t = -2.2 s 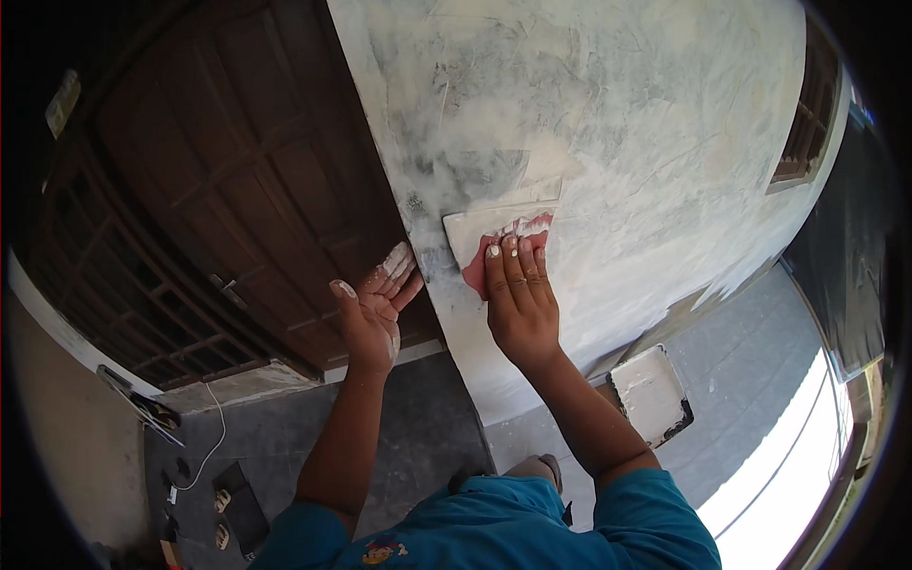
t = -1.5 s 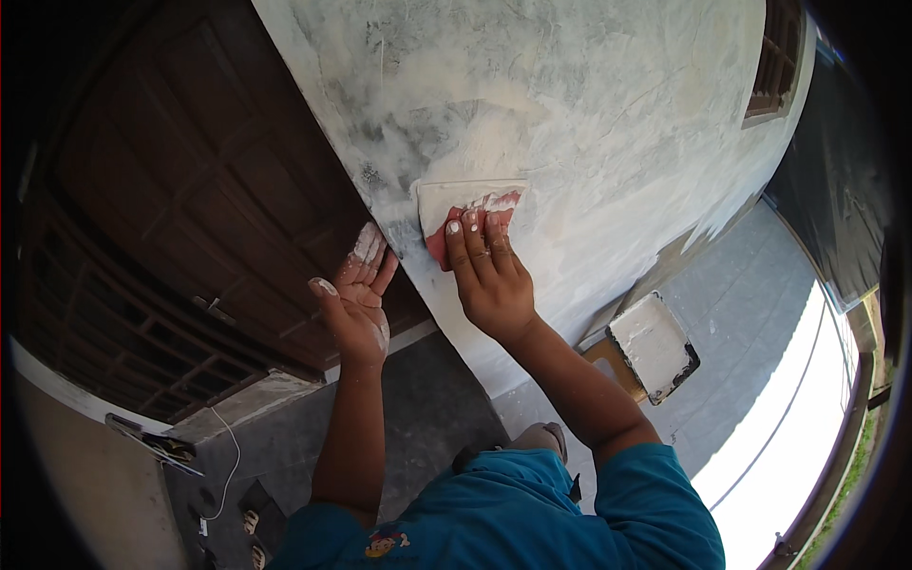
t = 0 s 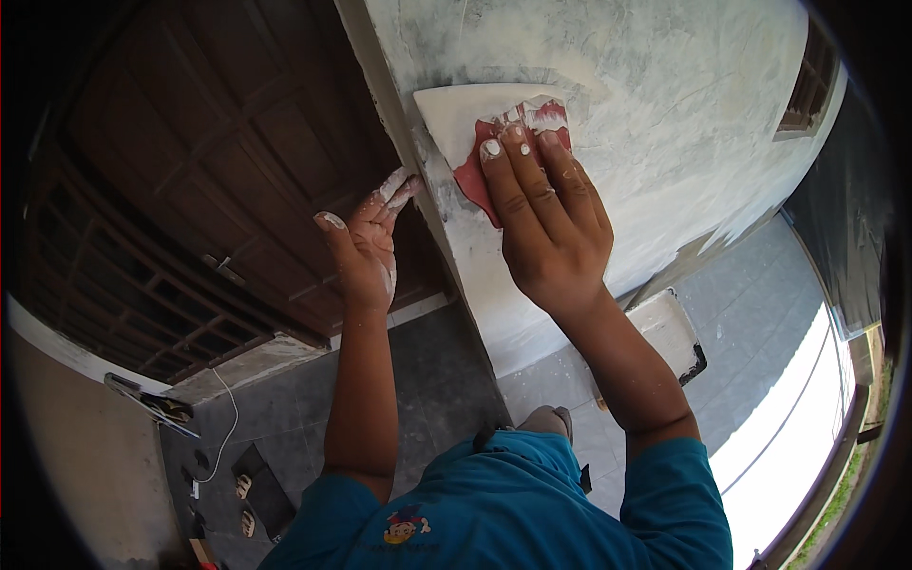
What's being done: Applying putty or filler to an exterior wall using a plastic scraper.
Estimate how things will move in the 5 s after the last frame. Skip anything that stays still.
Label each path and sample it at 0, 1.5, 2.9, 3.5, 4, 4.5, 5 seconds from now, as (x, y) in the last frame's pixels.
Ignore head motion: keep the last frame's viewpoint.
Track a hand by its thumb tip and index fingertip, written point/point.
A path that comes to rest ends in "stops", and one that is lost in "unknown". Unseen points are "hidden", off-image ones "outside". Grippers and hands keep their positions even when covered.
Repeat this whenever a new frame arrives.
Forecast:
red plastic putty scraper: (493, 145) (490, 270) (509, 268) (552, 220) (520, 238) (484, 273) (496, 186)
left hand: (307, 224)/(385, 185) (310, 242)/(391, 193) (347, 248)/(412, 198) (345, 249)/(406, 199) stops
right hand: (502, 210)/(494, 167) (494, 304)/(488, 275) (533, 291)/(526, 262) (572, 266)/(569, 230) (544, 275)/(544, 240) (504, 294)/(495, 264) (499, 226)/(489, 193)

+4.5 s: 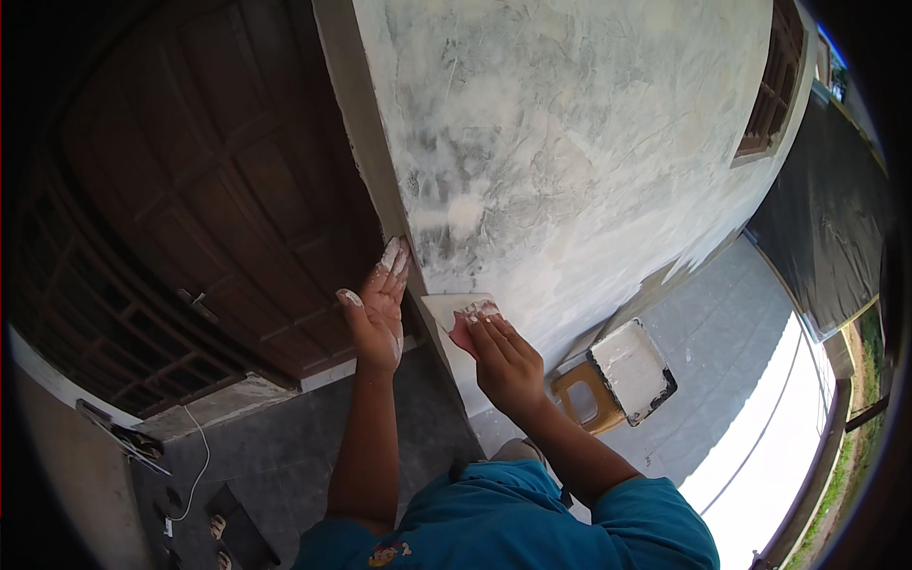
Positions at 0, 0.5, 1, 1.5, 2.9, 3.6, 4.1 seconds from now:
red plastic putty scraper: (462, 318) (472, 236) (552, 139) (506, 180) (477, 297) (467, 341) (457, 296)
right hand: (481, 336)/(472, 309) (474, 273)/(466, 243) (563, 204)/(569, 159) (529, 228)/(515, 190) (480, 322)/(470, 300) (473, 366)/(465, 345) (466, 333)/(450, 313)

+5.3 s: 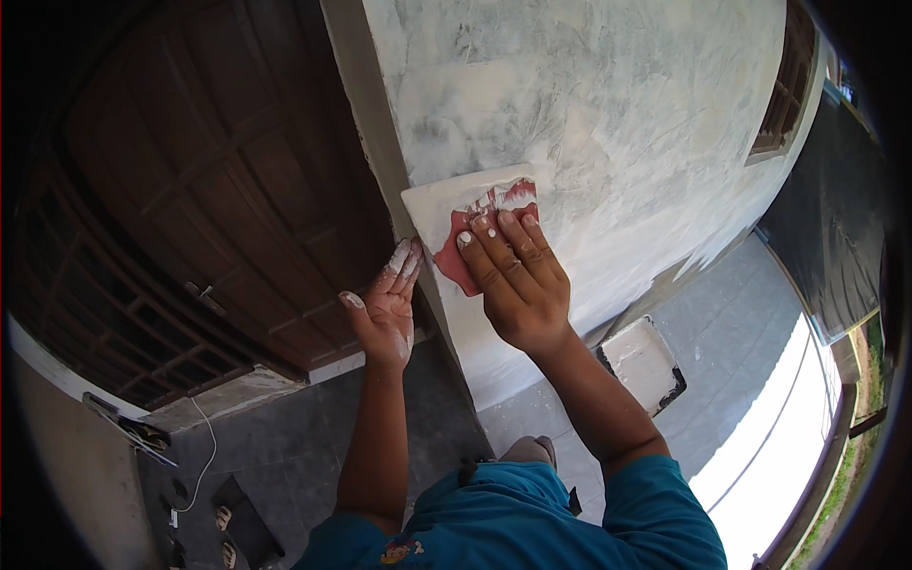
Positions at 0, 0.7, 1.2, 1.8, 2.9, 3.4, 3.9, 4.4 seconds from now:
red plastic putty scraper: (470, 221) (506, 304) (491, 267) (483, 276) (531, 213) (575, 178) (558, 214) (520, 294)
left hand: (331, 298)/(400, 249) (332, 297)/(400, 251) (331, 296)/(400, 250) (328, 303)/(397, 253) (343, 298)/(406, 254) (359, 284)/(416, 251) (359, 263)/(421, 240) (346, 261)/(405, 240)
right hand: (485, 273)/(471, 241) (515, 323)/(504, 307) (506, 295)/(490, 272) (486, 310)/(476, 286) (548, 262)/(539, 232) (579, 240)/(582, 209) (563, 267)/(566, 234) (530, 331)/(534, 307)

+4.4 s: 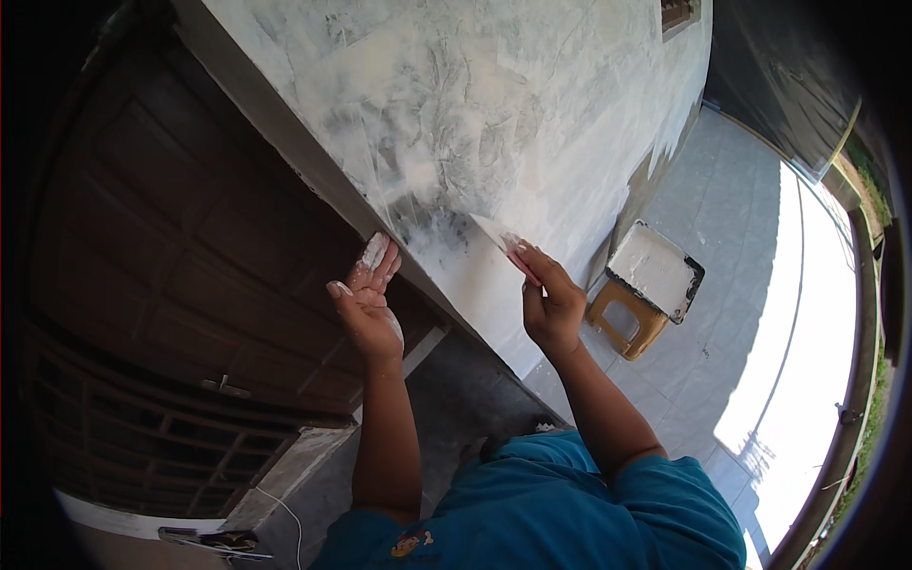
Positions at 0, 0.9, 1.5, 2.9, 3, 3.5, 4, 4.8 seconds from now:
red plastic putty scraper: (503, 244) (542, 216) (469, 210) (481, 307) (517, 262) (493, 261) (454, 271) (484, 268)
left hand: (326, 285)/(373, 243) (325, 256)/(379, 224) unknown
right hand: (528, 274)/(521, 250) (529, 262)/(539, 224) (468, 267)/(477, 224) (482, 339)/(490, 307) (501, 307)/(513, 272) (486, 313)/(491, 279) (465, 313)/(456, 292) (487, 314)/(481, 291)

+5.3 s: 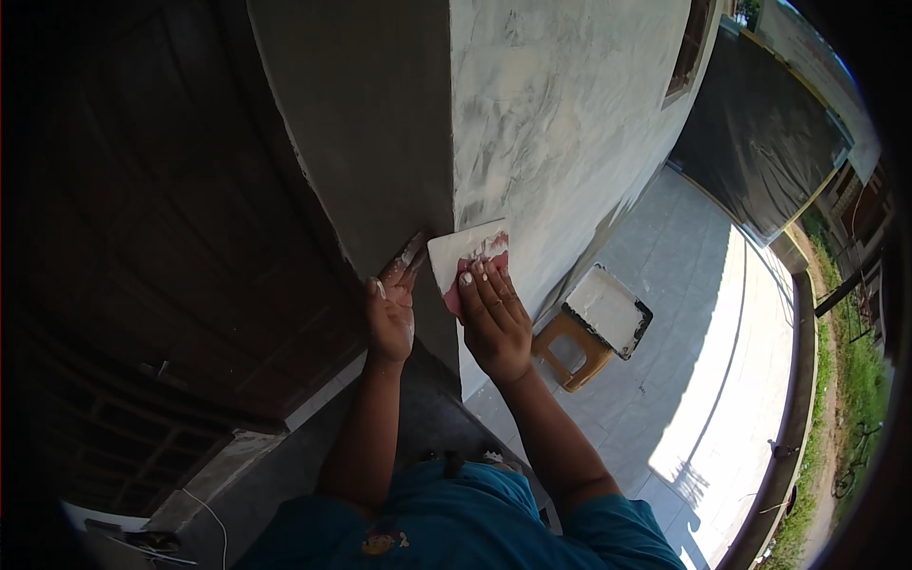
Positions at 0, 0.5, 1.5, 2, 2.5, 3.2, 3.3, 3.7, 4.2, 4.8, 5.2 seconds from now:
red plastic putty scraper: (469, 261) (470, 250) (470, 280) (484, 284) (541, 232) (510, 295) (525, 268) (503, 259) (515, 275) (471, 283) (472, 285)
left hand: (362, 281)/(411, 247) (357, 294)/(406, 250) (339, 304)/(390, 274) (359, 299)/(413, 271) (378, 295)/(432, 272) (357, 302)/(408, 276) unknown
right hand: (475, 305)/(470, 281) (473, 285)/(467, 260) (467, 309)/(470, 286) (509, 306)/(505, 286) (560, 257)/(562, 245) (515, 337)/(502, 327) (531, 306)/(530, 287) (494, 295)/(502, 268) (507, 316)/(508, 286) (474, 318)/(469, 289) (472, 325)/(471, 296)

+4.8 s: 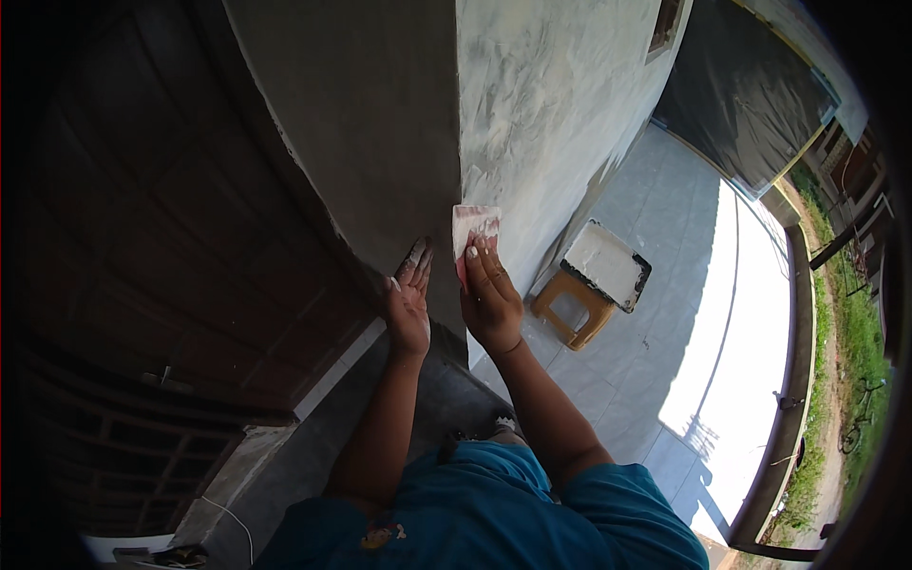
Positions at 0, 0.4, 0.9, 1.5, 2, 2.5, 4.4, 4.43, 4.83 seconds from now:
red plastic putty scraper: (476, 239) (475, 243) (489, 245) (573, 350) (622, 309) (605, 283) (597, 294) (598, 294) (604, 288)
left hand: (376, 276)/(419, 245) (374, 278)/(414, 245) (387, 285)/(424, 254) (462, 326)/(486, 322) (538, 306)/(546, 319) (562, 292)/(573, 307) unknown
right hand: (482, 275)/(475, 245) (479, 284)/(476, 253) (491, 285)/(494, 253) (579, 367)/(580, 353) (634, 310)/(632, 311) (613, 276)/(611, 274) (604, 284)/(600, 283) (605, 283)/(601, 283) (615, 279)/(613, 282)

